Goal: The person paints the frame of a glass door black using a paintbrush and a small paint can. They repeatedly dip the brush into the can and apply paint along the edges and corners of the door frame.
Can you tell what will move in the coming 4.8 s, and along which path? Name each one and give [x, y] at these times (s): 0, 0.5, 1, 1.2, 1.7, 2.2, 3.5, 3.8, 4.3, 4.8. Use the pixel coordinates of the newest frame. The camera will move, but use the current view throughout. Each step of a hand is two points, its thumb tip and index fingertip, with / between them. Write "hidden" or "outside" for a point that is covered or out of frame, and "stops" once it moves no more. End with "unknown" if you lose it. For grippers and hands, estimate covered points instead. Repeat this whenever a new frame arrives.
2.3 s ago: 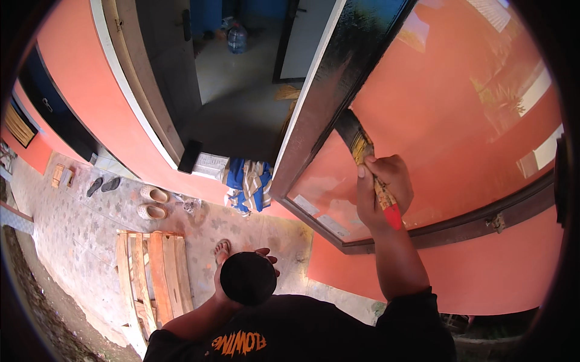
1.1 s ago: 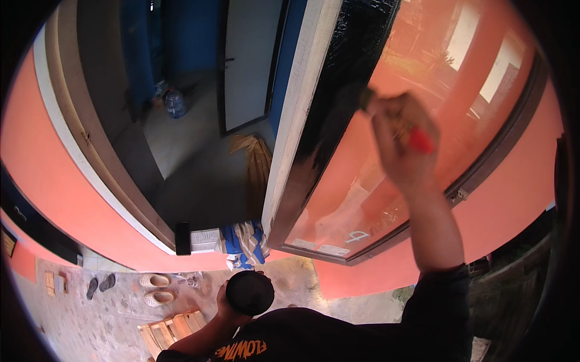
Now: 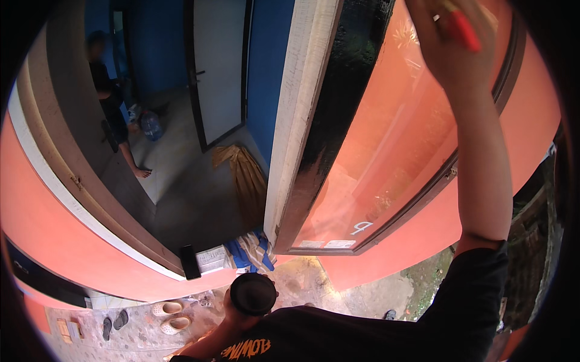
paintbrush with red-tipped handle: [450, 14] [368, 140] [354, 140] [383, 124] [395, 75] hidden [264, 257] [264, 255] [277, 256] [294, 234]
small black paint can: [253, 294] [245, 291] [244, 288] [242, 285] [238, 283] [242, 283] [257, 271] [257, 271] [261, 271] [264, 260]
left hand: [234, 288]/[265, 280] [229, 287]/[257, 275] [233, 285]/[256, 274] [238, 289]/[255, 272] [237, 288]/[250, 271] [241, 290]/[251, 270] [229, 263]/[252, 249] [226, 265]/[250, 251] [229, 266]/[253, 253] [231, 260]/[255, 250]
right hand: outside [352, 138]/[350, 134] [359, 146]/[363, 148] [365, 118]/[365, 116] [385, 79]/[384, 66] unknown

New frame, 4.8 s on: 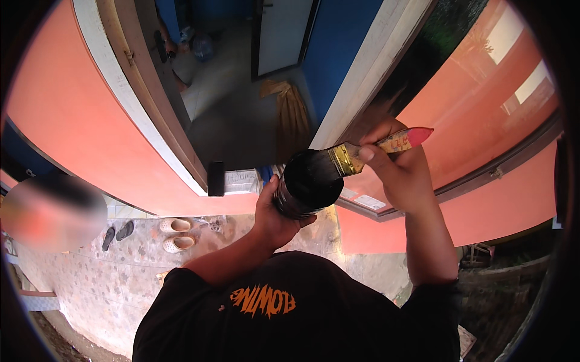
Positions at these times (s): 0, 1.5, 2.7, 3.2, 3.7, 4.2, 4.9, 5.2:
paintbrush with red-tipped handle: [361, 155] [341, 176] [398, 185] [391, 188] [379, 206] [363, 208] [363, 195] [360, 185]
small black paint can: [306, 186] [297, 192] [307, 229] [314, 256] [304, 242] [280, 199] [290, 184] [291, 188]
left hand: [273, 176]/[299, 174] [273, 183]/[300, 183] [293, 215]/[321, 207] [306, 246]/[322, 229] [293, 232]/[317, 215] [277, 184]/[306, 182] [291, 170]/[310, 181] [287, 171]/[310, 184]
right hand: [361, 149]/[364, 147] [335, 177]/[339, 174] [392, 196]/[408, 190] [385, 198]/[396, 189] [378, 216]/[379, 205] [356, 218]/[364, 208] [361, 199]/[365, 191] [357, 189]/[362, 181]

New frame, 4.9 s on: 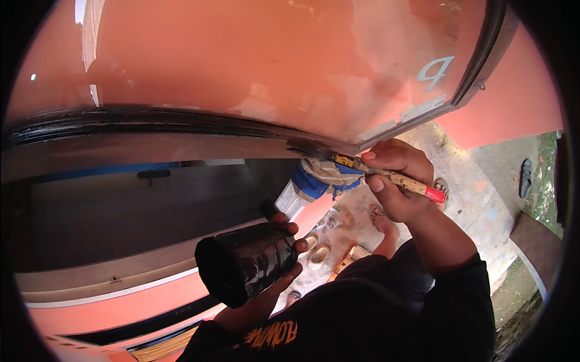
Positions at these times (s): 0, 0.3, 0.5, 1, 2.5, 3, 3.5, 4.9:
paintbrush with red-tipped handle: [367, 168] [345, 161] [351, 163] [347, 164] [356, 164] [358, 156] stops
small black paint can: [246, 262] [253, 262] [254, 262] [252, 257] [255, 259] [260, 259] [259, 260] [261, 255]
left hand: [239, 244]/[283, 216] [239, 245]/[290, 214] [239, 246]/[288, 214] [239, 242]/[288, 209] [244, 244]/[291, 213] [250, 243]/[297, 212] [253, 243]/[297, 212] [257, 240]/[300, 209]
right hand: [369, 180]/[365, 159] [348, 172]/[341, 152] [352, 170]/[348, 153] [348, 172]/[343, 154] [359, 174]/[354, 159] [358, 166]/[353, 150] [357, 163]/[352, 149] [361, 158]/[355, 147]

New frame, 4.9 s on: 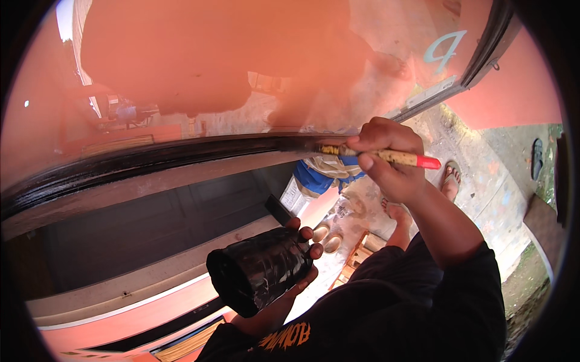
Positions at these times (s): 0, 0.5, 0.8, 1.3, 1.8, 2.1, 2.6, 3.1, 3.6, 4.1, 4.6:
paintbrush with red-tipped handle: [358, 152] [360, 157] [378, 156] [387, 175] [431, 276] outside outside hidden outside outside outside
small black paint can: [259, 270] [262, 268] [263, 269] [263, 267] [304, 250] [315, 258] [309, 261] [326, 285] [362, 303] [370, 231] [380, 243]
left hand: [254, 253]/[297, 217] [255, 251]/[302, 217] [256, 252]/[302, 218] [255, 248]/[297, 216] [274, 236]/[317, 216] [324, 279]/[321, 224] [361, 277]/[317, 238] [397, 272]/[339, 250] [358, 334]/[330, 247] [315, 258]/[345, 216] [322, 268]/[349, 217]
right hand: [361, 157]/[353, 145] [363, 162]/[355, 147] [376, 163]/[370, 151] [407, 173]/[391, 160] [459, 303]/[453, 251] outside outside outside outside outside outside

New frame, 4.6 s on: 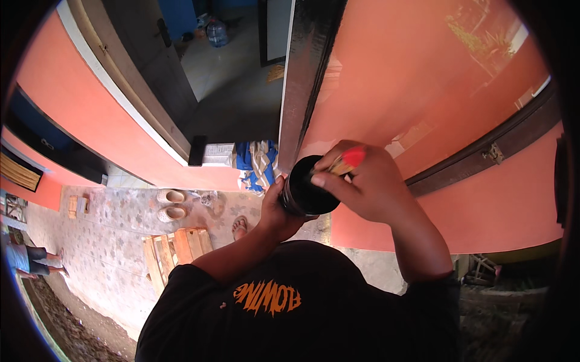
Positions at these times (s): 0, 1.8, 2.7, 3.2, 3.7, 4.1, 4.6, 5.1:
paintbrush with red-tipped handle: [332, 169] [281, 167] [290, 181] [308, 194] [281, 180] [267, 179] [226, 183] [173, 174]
small black paint can: [309, 186] [251, 185] [254, 191] [273, 195] [255, 194] [238, 196] [200, 202] [174, 216]
left hand: [278, 176]/[305, 170] [221, 183]/[247, 176] [225, 182]/[257, 178] [244, 183]/[272, 183] [224, 182]/[257, 180] [208, 188]/[237, 184] [179, 205]/[205, 191] [152, 218]/[175, 200]
right hand: [322, 176]/[329, 168] [282, 168]/[286, 153] [303, 172]/[295, 172] [321, 190]/[315, 185] [281, 185]/[284, 168] [280, 168]/[277, 162] [243, 169]/[229, 168] [176, 151]/[171, 131]

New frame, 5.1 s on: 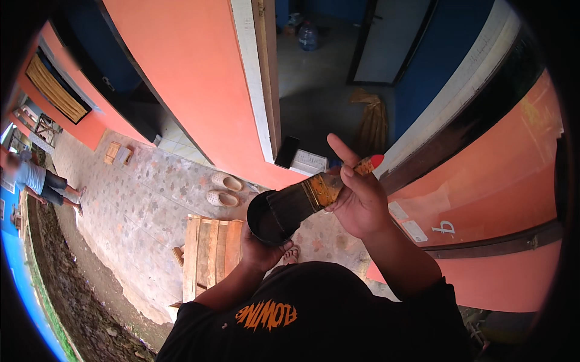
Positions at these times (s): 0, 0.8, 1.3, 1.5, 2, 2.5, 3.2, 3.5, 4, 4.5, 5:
paintbrush with red-tipped handle: [326, 188] [356, 183] [379, 210] [399, 216] [435, 226] [447, 211] [427, 205] [420, 184] [412, 158] [453, 132] [444, 131]
small black paint can: [273, 218] [297, 209] [311, 214] [313, 211] [338, 218] [336, 236] [312, 193] [292, 169] [287, 157] [278, 159] [277, 163]
left hand: [247, 214]/[278, 202] [267, 207]/[290, 201] [286, 209]/[309, 206] [323, 232]/[323, 201] [338, 206]/[357, 206] [334, 224]/[350, 226] [311, 183]/[332, 191] [291, 155]/[320, 168] [284, 144]/[315, 158] [275, 146]/[308, 160] [275, 149]/[308, 164]
right hand: [348, 169]/[330, 141] [376, 168]/[356, 139] [404, 204]/[388, 187] [420, 222]/[412, 207] [430, 237]/[442, 230] [439, 218]/[455, 217] [403, 223]/[432, 209] [381, 253]/[423, 185] [390, 172]/[410, 164] [434, 132]/[450, 134] [428, 132]/[443, 133]

